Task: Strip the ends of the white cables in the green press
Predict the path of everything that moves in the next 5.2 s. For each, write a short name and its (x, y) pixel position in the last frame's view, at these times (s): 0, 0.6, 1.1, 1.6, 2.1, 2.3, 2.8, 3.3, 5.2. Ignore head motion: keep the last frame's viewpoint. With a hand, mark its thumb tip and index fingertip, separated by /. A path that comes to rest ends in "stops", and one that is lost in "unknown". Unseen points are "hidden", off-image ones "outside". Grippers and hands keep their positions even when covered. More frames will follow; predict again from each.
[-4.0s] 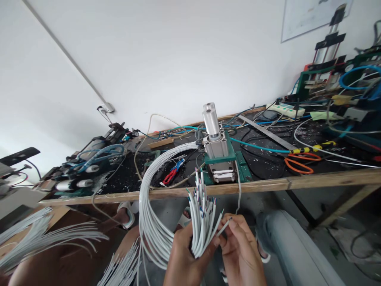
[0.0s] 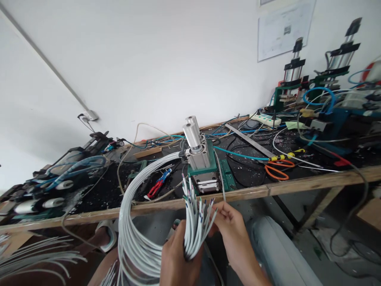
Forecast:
bundle of white cables: (194, 233) (191, 209) (194, 210) (176, 215) (179, 213) (180, 215) (180, 214) (180, 214) (150, 282)
left hand: (197, 234)/(199, 228) (200, 212)/(195, 214) (204, 213)/(199, 204) (193, 208)/(190, 221) (194, 210)/(193, 217) (195, 210)/(194, 215) (195, 211)/(195, 216) (195, 211)/(195, 217) (140, 241)/(143, 229)
right hand: (208, 209)/(211, 218) (213, 203)/(212, 206) (215, 207)/(202, 203) (218, 206)/(206, 201) (217, 202)/(205, 197) (216, 203)/(204, 198) (213, 201)/(203, 196) (213, 200)/(204, 197) (194, 280)/(190, 279)

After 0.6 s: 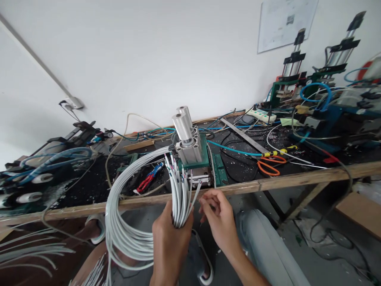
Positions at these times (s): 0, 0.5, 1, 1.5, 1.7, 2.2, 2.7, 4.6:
bundle of white cables: (180, 205) (183, 206) (163, 213) (167, 210) (167, 211) (168, 211) (168, 211) (131, 284)
left hand: (190, 208)/(185, 209) (194, 209)/(189, 200) (181, 205)/(178, 218) (183, 206)/(182, 213) (184, 207)/(182, 212) (183, 208)/(183, 213) (184, 208)/(184, 213) (120, 241)/(126, 228)
right hand: (203, 199)/(202, 201) (205, 203)/(192, 199) (208, 202)/(196, 197) (207, 198)/(195, 193) (206, 198)/(194, 194) (203, 197)/(194, 192) (203, 196)/(194, 193) (177, 282)/(173, 281)

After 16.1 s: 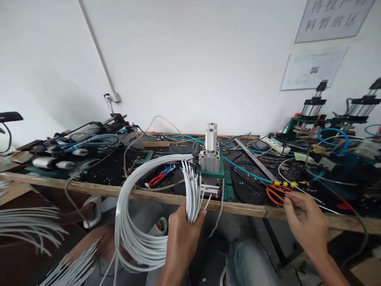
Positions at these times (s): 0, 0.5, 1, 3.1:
bundle of white cables: (192, 203) (196, 195) (196, 194) (171, 267)
left hand: (200, 210)/(197, 216) (204, 202)/(200, 210) (205, 201)/(202, 208) unknown
right hand: (286, 199)/(285, 196) (277, 197)/(275, 195) (278, 198)/(275, 195) (202, 241)/(193, 249)

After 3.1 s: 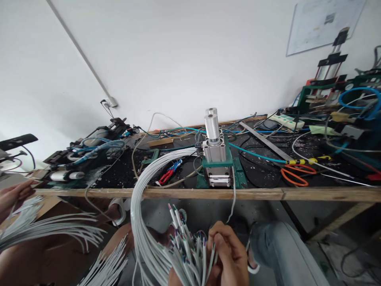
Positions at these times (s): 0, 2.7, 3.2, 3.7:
bundle of white cables: (189, 262) (101, 230) (131, 233) (171, 237)
right hand: (217, 233)/(209, 241) (157, 162)/(158, 157) (161, 165)/(158, 156) unknown

